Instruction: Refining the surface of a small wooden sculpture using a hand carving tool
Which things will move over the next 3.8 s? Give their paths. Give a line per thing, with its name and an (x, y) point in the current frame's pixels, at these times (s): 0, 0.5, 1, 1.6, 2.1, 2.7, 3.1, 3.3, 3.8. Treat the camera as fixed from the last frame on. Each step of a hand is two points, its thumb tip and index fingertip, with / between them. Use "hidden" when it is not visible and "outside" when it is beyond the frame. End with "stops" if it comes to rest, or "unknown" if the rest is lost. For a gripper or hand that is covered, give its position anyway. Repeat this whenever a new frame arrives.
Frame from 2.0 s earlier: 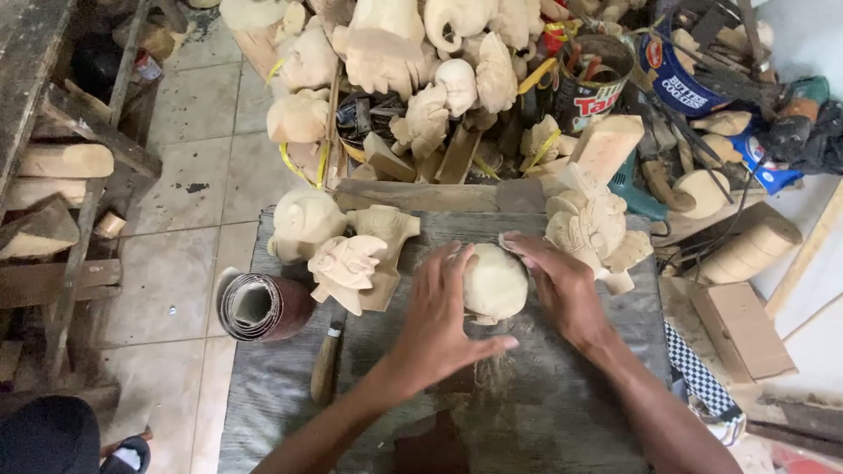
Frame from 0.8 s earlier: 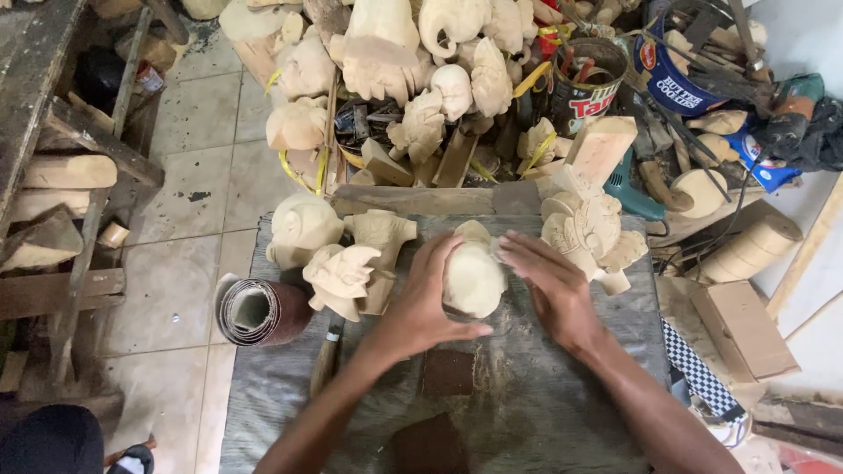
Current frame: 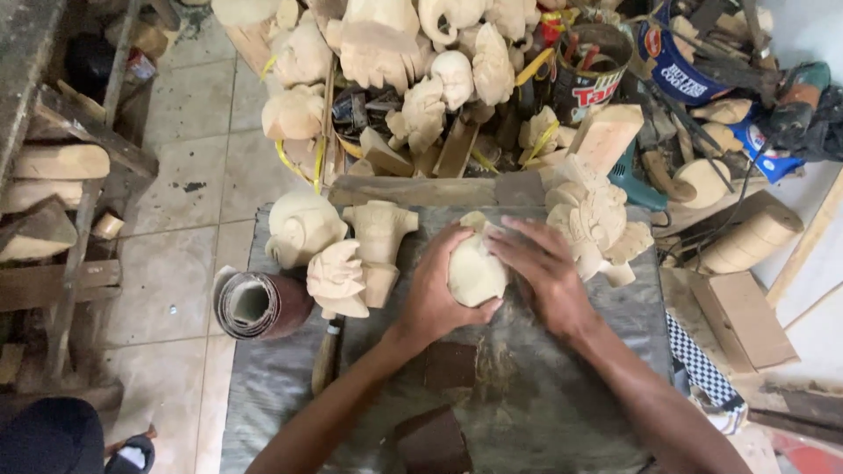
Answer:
small light grey sandpaper piece: (490, 234) (489, 230) (496, 236) hidden hidden (513, 279) stops
right hand: (503, 261)/(494, 246) (504, 257)/(491, 247) (510, 265)/(495, 247) (490, 273)/(482, 260) (507, 262)/(491, 246) (520, 324)/(518, 285) (509, 444)/(477, 411) (507, 425)/(496, 418) (514, 365)/(512, 334)

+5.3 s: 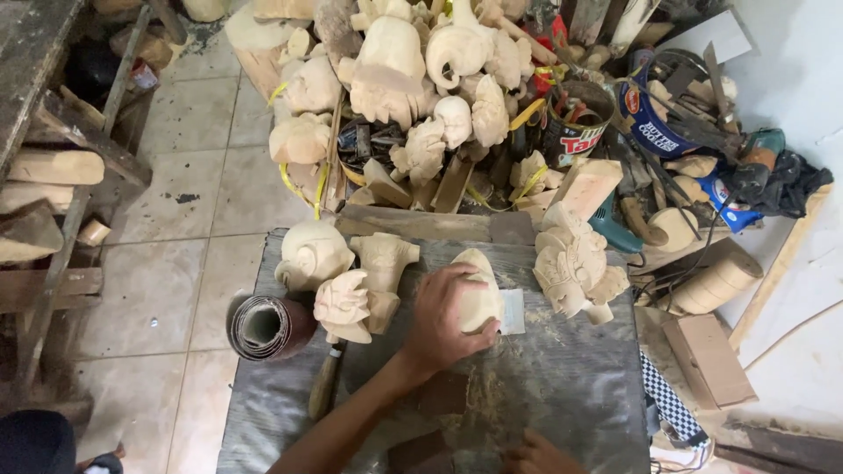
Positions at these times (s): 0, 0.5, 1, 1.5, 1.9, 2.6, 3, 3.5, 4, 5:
smooth pale wooden head sculpture: (477, 292) (474, 295) (462, 303) (463, 301) (469, 295) stops
black rotary carving tool: hidden (542, 322) (520, 296) (522, 309) (518, 309) (525, 315) (521, 319) (515, 326) (522, 322) (511, 312)
left hand: (495, 321)/(479, 288) (493, 332)/(465, 270) (471, 347)/(460, 281) (474, 345)/(454, 275) (482, 323)/(462, 277) (478, 312)/(461, 276) stops
right hand: outside/(503, 473) (541, 344)/(527, 314) (522, 330)/(521, 280) (528, 360)/(533, 293) (523, 359)/(523, 297) (522, 347)/(525, 302) (521, 341)/(521, 303) (506, 341)/(500, 309) (515, 337)/(513, 302) (512, 330)/(507, 297)

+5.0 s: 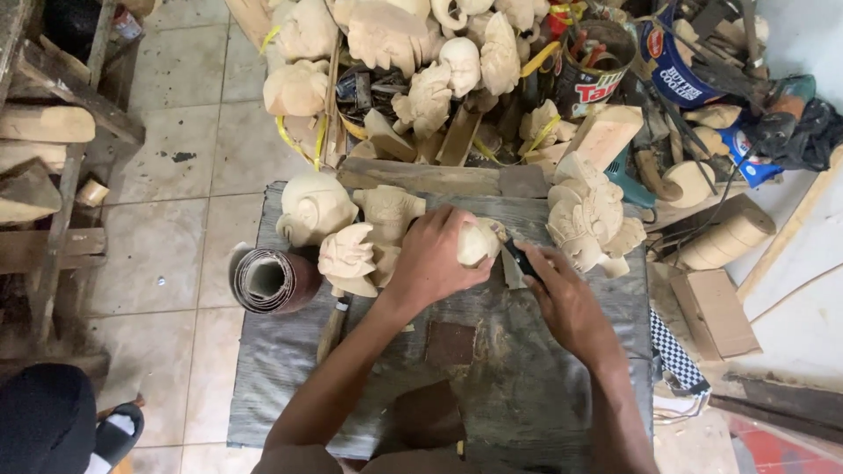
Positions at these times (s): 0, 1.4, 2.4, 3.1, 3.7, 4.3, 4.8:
right hand: (523, 282)/(519, 248) (522, 288)/(519, 280) (528, 287)/(525, 259) (517, 276)/(511, 261) (521, 278)/(514, 263) (525, 285)/(518, 260) (518, 280)/(512, 256)

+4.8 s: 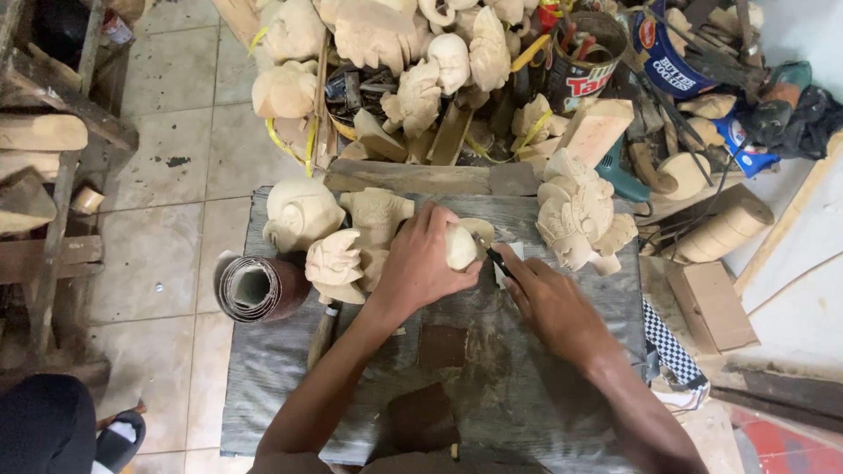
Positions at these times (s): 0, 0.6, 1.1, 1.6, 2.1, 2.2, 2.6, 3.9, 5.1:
black rotary carving tool: (503, 265) (506, 270) (507, 269) (502, 261) (520, 262) (526, 263) (536, 272) (537, 271) (512, 271)
left hand: (475, 265)/(452, 227) (473, 266)/(451, 226) (475, 267)/(451, 227) (475, 266)/(452, 226) (470, 278)/(448, 223) (464, 282)/(463, 219) (474, 279)/(454, 213) (488, 307)/(464, 225) (460, 316)/(471, 211)
right hand: (505, 282)/(499, 257) (512, 290)/(506, 267) (513, 289)/(505, 260) (504, 278)/(497, 255) (523, 285)/(518, 253) (526, 284)/(524, 250) (527, 286)/(523, 256) (533, 276)/(511, 272) (507, 284)/(496, 266)

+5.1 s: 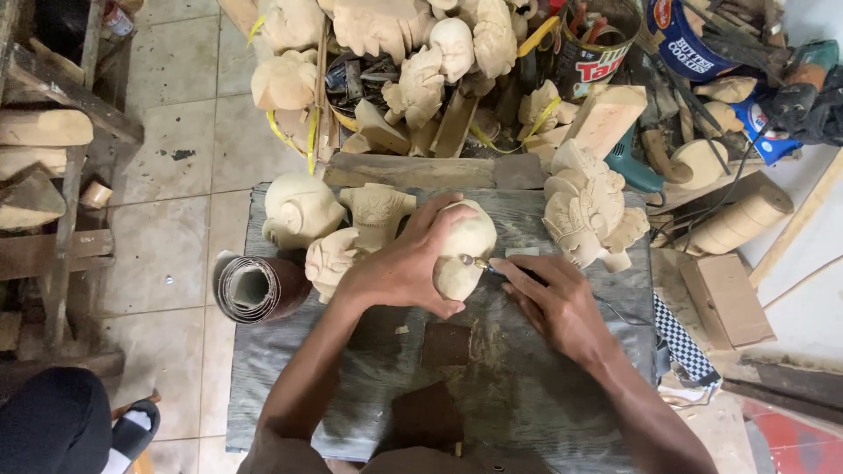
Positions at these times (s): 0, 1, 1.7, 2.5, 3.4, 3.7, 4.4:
right hand: (511, 285)/(500, 266) (516, 284)/(501, 264) (514, 282)/(503, 265) (515, 281)/(505, 266) (514, 278)/(506, 261) (519, 272)/(513, 255) (509, 281)/(497, 259)

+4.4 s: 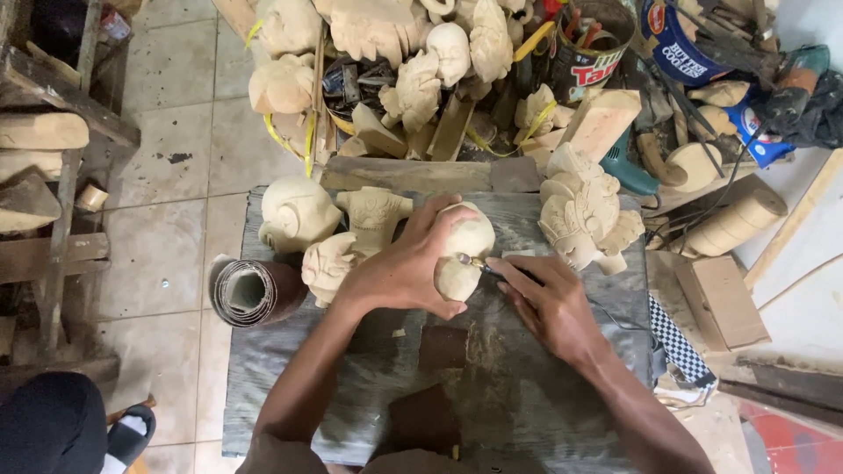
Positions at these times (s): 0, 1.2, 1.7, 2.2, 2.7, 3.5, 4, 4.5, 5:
smooth pale wooden head sculpture: (464, 250) (462, 250) (458, 248) (463, 252) (466, 254) (475, 254) (479, 252) stops
black rotary carving tool: (508, 275) (512, 272) (510, 272) (519, 265) (522, 269) (528, 266) (530, 266) (518, 267) (520, 269)
left hand: (467, 316)/(474, 208) (463, 320)/(470, 212) (457, 313)/(466, 211) (466, 318)/(474, 213) (469, 318)/(477, 215) (481, 319)/(478, 214) (490, 318)/(484, 212) stops
right hand: (505, 284)/(493, 261) (510, 282)/(501, 262) (509, 281)/(499, 262) (517, 273)/(514, 248) (517, 274)/(511, 255) (527, 274)/(520, 253) (526, 272)/(520, 252) (520, 282)/(513, 264) (525, 285)/(518, 268)

